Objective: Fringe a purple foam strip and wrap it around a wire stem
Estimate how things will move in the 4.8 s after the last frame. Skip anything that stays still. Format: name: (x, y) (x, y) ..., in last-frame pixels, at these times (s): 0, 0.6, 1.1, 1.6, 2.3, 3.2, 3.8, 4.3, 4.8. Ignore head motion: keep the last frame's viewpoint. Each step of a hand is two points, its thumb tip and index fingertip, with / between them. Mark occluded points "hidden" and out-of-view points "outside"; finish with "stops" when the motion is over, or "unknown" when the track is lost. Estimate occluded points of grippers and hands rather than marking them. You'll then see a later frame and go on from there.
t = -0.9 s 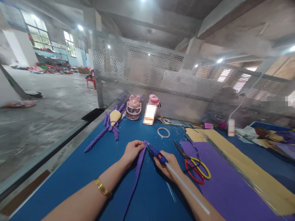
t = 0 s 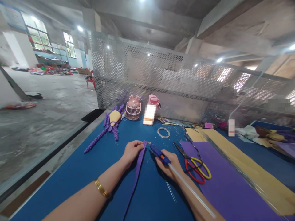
blue hot glue gun: (159, 154) (158, 156) (157, 157) (156, 158) (163, 153) (158, 158) (185, 141) (170, 139) (169, 139)
right hand: (158, 158)/(161, 162) (157, 160)/(159, 163) (157, 162)/(158, 163) (157, 163)/(157, 164) (160, 156)/(163, 160) (156, 164)/(160, 166) (178, 142)/(174, 146) (175, 141)/(172, 138) (176, 142)/(170, 136)

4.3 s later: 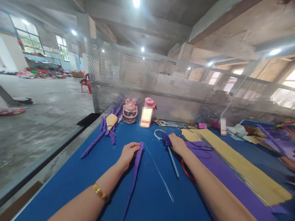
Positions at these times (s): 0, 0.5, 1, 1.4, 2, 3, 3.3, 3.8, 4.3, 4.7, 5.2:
purple foam strip: (135, 175) (135, 176) (135, 178) (134, 178) (133, 180) (132, 178) (131, 175) (130, 174) (129, 173) (132, 173) (134, 172)
thin wire stem: (159, 173) (159, 173) (159, 173) (159, 171) (158, 169) (158, 164) (155, 161) (152, 161) (148, 162) (144, 167) (142, 168)
left hand: (142, 147)/(142, 146) (142, 147)/(142, 146) (142, 147)/(142, 146) (141, 146)/(141, 146) (140, 145)/(141, 145) (139, 144)/(140, 142) (137, 142)/(138, 139) (135, 141)/(136, 144) (136, 140)/(133, 141) (135, 141)/(133, 141) (133, 143)/(134, 139)
right hand: (171, 142)/(169, 139) (173, 143)/(167, 138) (165, 160)/(167, 163) (162, 172)/(162, 174) (162, 173)/(160, 169) (161, 169)/(163, 168) (157, 167)/(159, 165) (155, 169)/(155, 168) (153, 170)/(152, 170) (149, 176)/(149, 175) (148, 175)/(147, 174)

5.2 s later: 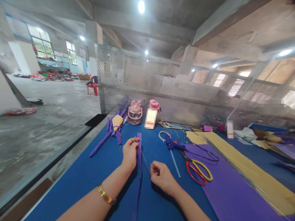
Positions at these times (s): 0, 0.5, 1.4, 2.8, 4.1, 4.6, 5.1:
thin wire stem: (148, 168) (150, 168) (151, 167) (152, 168) (161, 147) (156, 155) (156, 162)
right hand: (154, 176)/(153, 175) (154, 176)/(154, 174) (150, 164)/(150, 169) (152, 166)/(152, 171) (160, 148)/(160, 152) (156, 157)/(158, 161) (155, 162)/(157, 167)

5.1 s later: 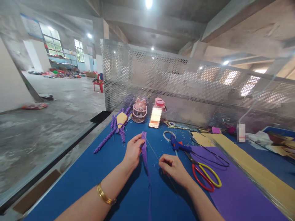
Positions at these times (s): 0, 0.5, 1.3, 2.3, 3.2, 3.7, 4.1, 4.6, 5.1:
right hand: (160, 163)/(162, 168) (160, 164)/(161, 168) (160, 163)/(161, 169) (161, 164)/(161, 168) (161, 164)/(162, 169) (161, 164)/(161, 169) (161, 164)/(161, 169) (159, 165)/(159, 170) (146, 149)/(145, 148)

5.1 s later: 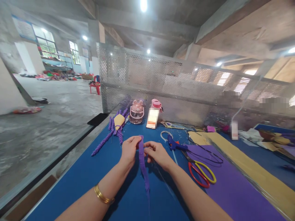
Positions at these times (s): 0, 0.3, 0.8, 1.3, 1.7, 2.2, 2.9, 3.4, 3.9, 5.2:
purple foam strip: (144, 172) (147, 171) (148, 171) (149, 171) (149, 172) (150, 172) stops
left hand: (142, 137)/(143, 139) (142, 137)/(143, 139) (144, 137)/(144, 140) (144, 138)/(144, 140) (143, 137)/(145, 139) (145, 137)/(146, 140) (147, 139)/(148, 140) (148, 140)/(149, 141) stops
right hand: (144, 150)/(142, 148) (146, 144)/(144, 142) (146, 143)/(143, 137) (147, 143)/(142, 138) (148, 144)/(142, 138) (149, 143)/(143, 138) (149, 139)/(148, 143) stops

